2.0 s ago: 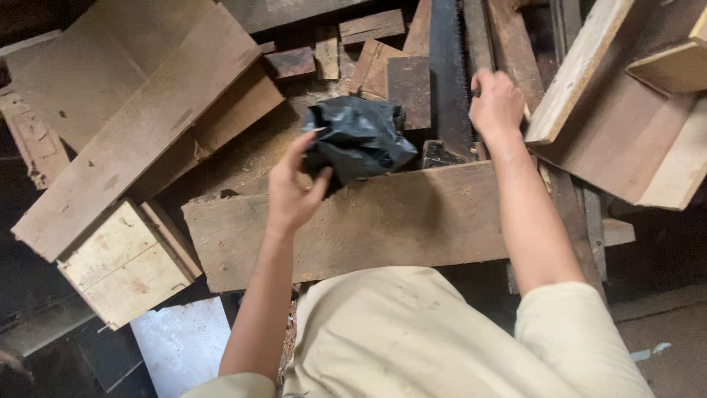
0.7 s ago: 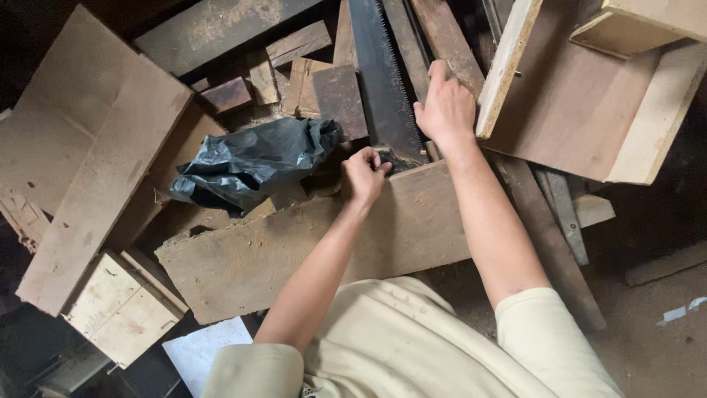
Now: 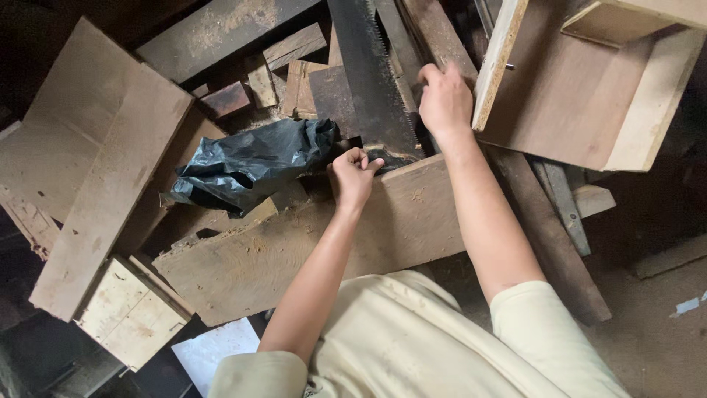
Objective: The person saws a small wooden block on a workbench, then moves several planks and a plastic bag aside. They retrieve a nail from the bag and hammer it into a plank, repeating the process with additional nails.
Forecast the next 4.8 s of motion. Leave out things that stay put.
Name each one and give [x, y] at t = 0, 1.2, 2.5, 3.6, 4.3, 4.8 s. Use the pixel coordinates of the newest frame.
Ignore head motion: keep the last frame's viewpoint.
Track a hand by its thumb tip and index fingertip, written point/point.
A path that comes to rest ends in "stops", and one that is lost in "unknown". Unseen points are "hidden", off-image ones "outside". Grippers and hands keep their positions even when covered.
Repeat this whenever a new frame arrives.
red claw hammer: hidden [415, 130] [405, 107] [383, 43] [319, 282] [331, 245]
hand saw with black and orange handle: [373, 86] [344, 80] [330, 85] [318, 80] [351, 137] [351, 137]
left hand: [381, 160]/[362, 171] [374, 156]/[351, 167] [371, 159]/[351, 170] [367, 157]/[357, 166] [252, 258]/[252, 252] [259, 295]/[255, 284]
right hand: [426, 89]/[424, 81] [421, 105]/[429, 104] [416, 99]/[406, 79] outside [370, 232]/[342, 223] [306, 219]/[292, 208]

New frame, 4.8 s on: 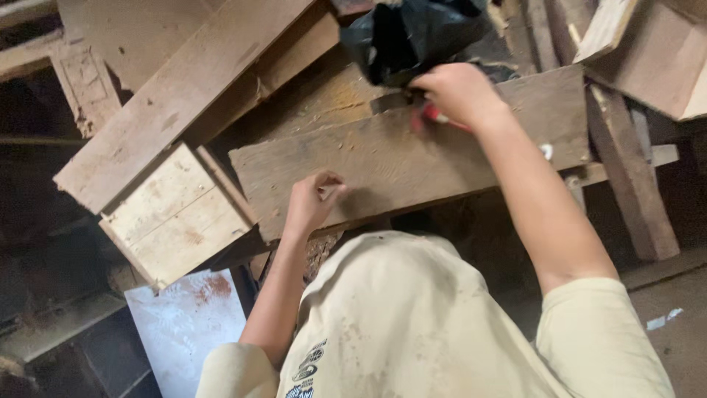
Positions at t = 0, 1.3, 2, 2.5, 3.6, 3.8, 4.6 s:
red claw hammer: [458, 119] [480, 106] [375, 145] stops
wide brown wooden plank: [409, 153] [409, 153] [409, 153] [409, 153] [418, 133] [424, 125] [406, 117]
left hand: [343, 188]/[339, 177] [372, 159]/[368, 144] [353, 158]/[345, 159] [438, 212]/[442, 199] [472, 202]/[463, 192] [467, 185]/[458, 180] [467, 155]/[468, 156]
right hand: [426, 99]/[415, 85] [475, 118]/[477, 104] [448, 133]/[448, 115] [528, 174]/[526, 171] [543, 149]/[531, 147] [551, 143]/[539, 139] [490, 177]/[490, 164]

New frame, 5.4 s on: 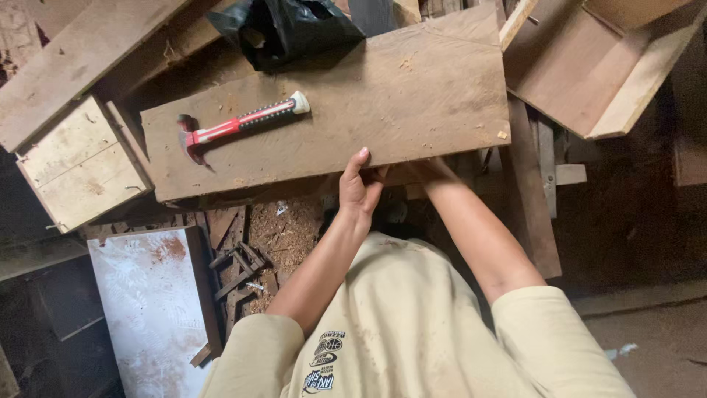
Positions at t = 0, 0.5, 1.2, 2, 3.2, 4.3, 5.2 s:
black plastic bag: [287, 31] [287, 31] [287, 31] [287, 31] [287, 31] [287, 31] [347, 50]
hand saw with black and orange handle: [373, 18] [408, 92] [566, 48] [481, 25] [453, 43] stops
wide brown wooden plank: [329, 108] [325, 114] [312, 129] [318, 138] stops
left hand: [364, 152]/[367, 147] [363, 153]/[364, 149] [367, 158]/[367, 157] [363, 182]/[356, 180] [232, 210]/[184, 190] [216, 220]/[162, 208] [325, 73]/[331, 41]
right hand: [385, 131]/[390, 106] [426, 176]/[432, 156] [539, 160]/[551, 157] [478, 113]/[481, 108] [355, 157]/[356, 143] [259, 100]/[252, 79] [340, 40]/[336, 17]

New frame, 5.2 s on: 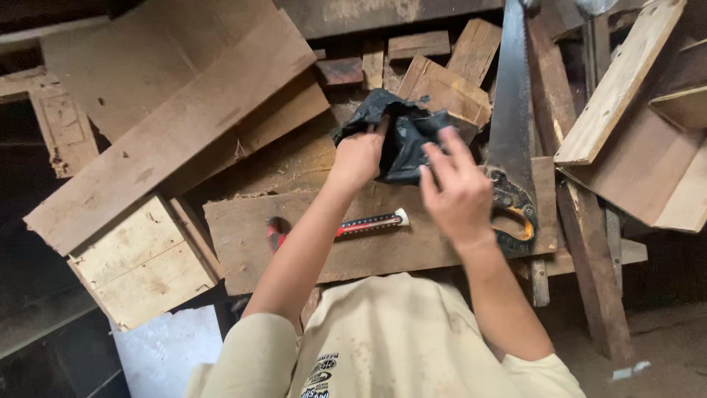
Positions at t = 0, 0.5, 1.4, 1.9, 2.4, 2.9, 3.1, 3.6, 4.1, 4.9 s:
black plastic bag: [398, 135] [396, 147] [386, 158] [387, 143] [389, 151] [384, 152] [383, 151] stops
small bunch of nails: hidden hidden hidden [363, 134] [373, 149] [377, 150] [379, 148] [378, 144] hidden hidden
left hand: [373, 153]/[381, 122] [373, 154]/[374, 148] [366, 151]/[362, 155] [367, 137]/[369, 132] [373, 158]/[378, 154] [377, 160]/[380, 153] [378, 160]/[379, 152] [379, 155]/[380, 144] [365, 139]/[374, 136] [261, 266]/[264, 262]
right hand: [420, 167]/[419, 148] [417, 164]/[408, 130] [401, 190]/[399, 169] [411, 177]/[410, 155] [406, 177]/[406, 157] [395, 159]/[396, 142] [391, 152]/[390, 138] [385, 138]/[387, 128] [386, 141]/[387, 130] [352, 231]/[348, 211]

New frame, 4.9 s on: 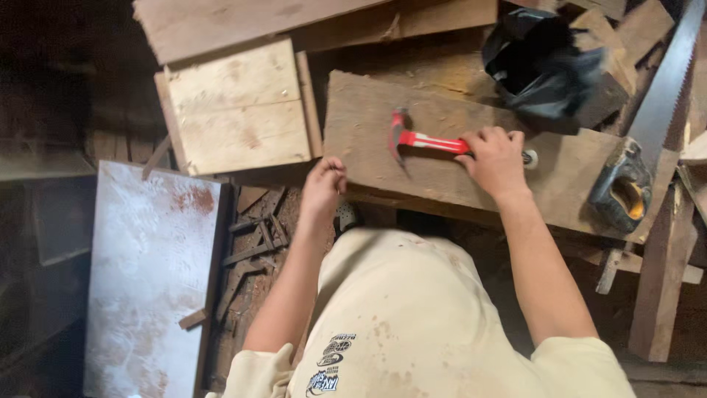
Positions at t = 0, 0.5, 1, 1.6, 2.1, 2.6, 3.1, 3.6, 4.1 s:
red claw hammer: [457, 146] [401, 170] [395, 188] [338, 153] [340, 144] [346, 163] [341, 162] [311, 165] [367, 156]
wide brown wooden plank: [486, 160] [464, 173] [457, 168] [430, 169] [431, 177] [431, 177] [441, 185] [450, 181] [427, 180]
left hand: [340, 175]/[344, 172] [357, 212]/[314, 179] [370, 205]/[315, 174] [350, 208]/[295, 180] [270, 169]/[254, 176] [252, 186]/[243, 185] [362, 206]/[314, 173] [365, 209]/[332, 179] [366, 206]/[306, 182]
right hand: [458, 161]/[464, 139] [390, 198]/[411, 191] [395, 202]/[406, 197] [342, 170]/[343, 158] [342, 164]/[342, 154] [345, 184]/[343, 170] [337, 183]/[338, 169] [308, 187]/[306, 176] [361, 208]/[365, 163]

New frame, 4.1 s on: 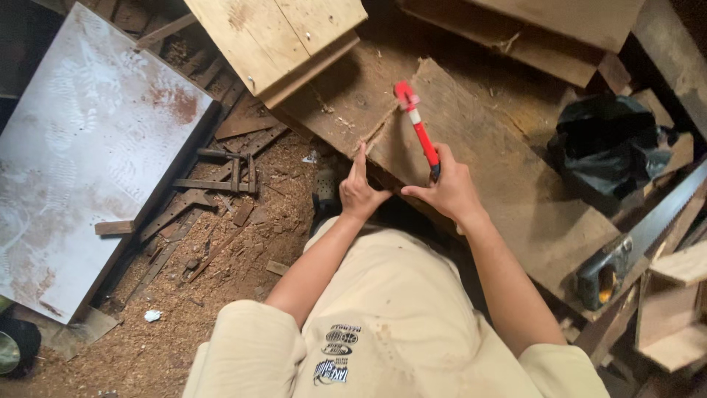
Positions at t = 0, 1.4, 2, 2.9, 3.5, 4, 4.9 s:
red claw hammer: [426, 146] [472, 167] [472, 167] [472, 167] [472, 167] [472, 167] [458, 162]
wide brown wooden plank: [497, 188] [485, 180] [474, 183] [473, 173] [471, 169] stops
left hand: [394, 191]/[358, 142] [392, 180]/[361, 147] [375, 160]/[344, 139] [383, 162]/[346, 141] [381, 160]/[348, 138] [376, 167]/[342, 131] [376, 167]/[349, 126]
right hand: [405, 189]/[429, 151] [483, 114]/[490, 122] [473, 102]/[483, 114] [474, 99]/[486, 117] [470, 95]/[479, 110] [464, 119]/[482, 100] [437, 162]/[459, 150]

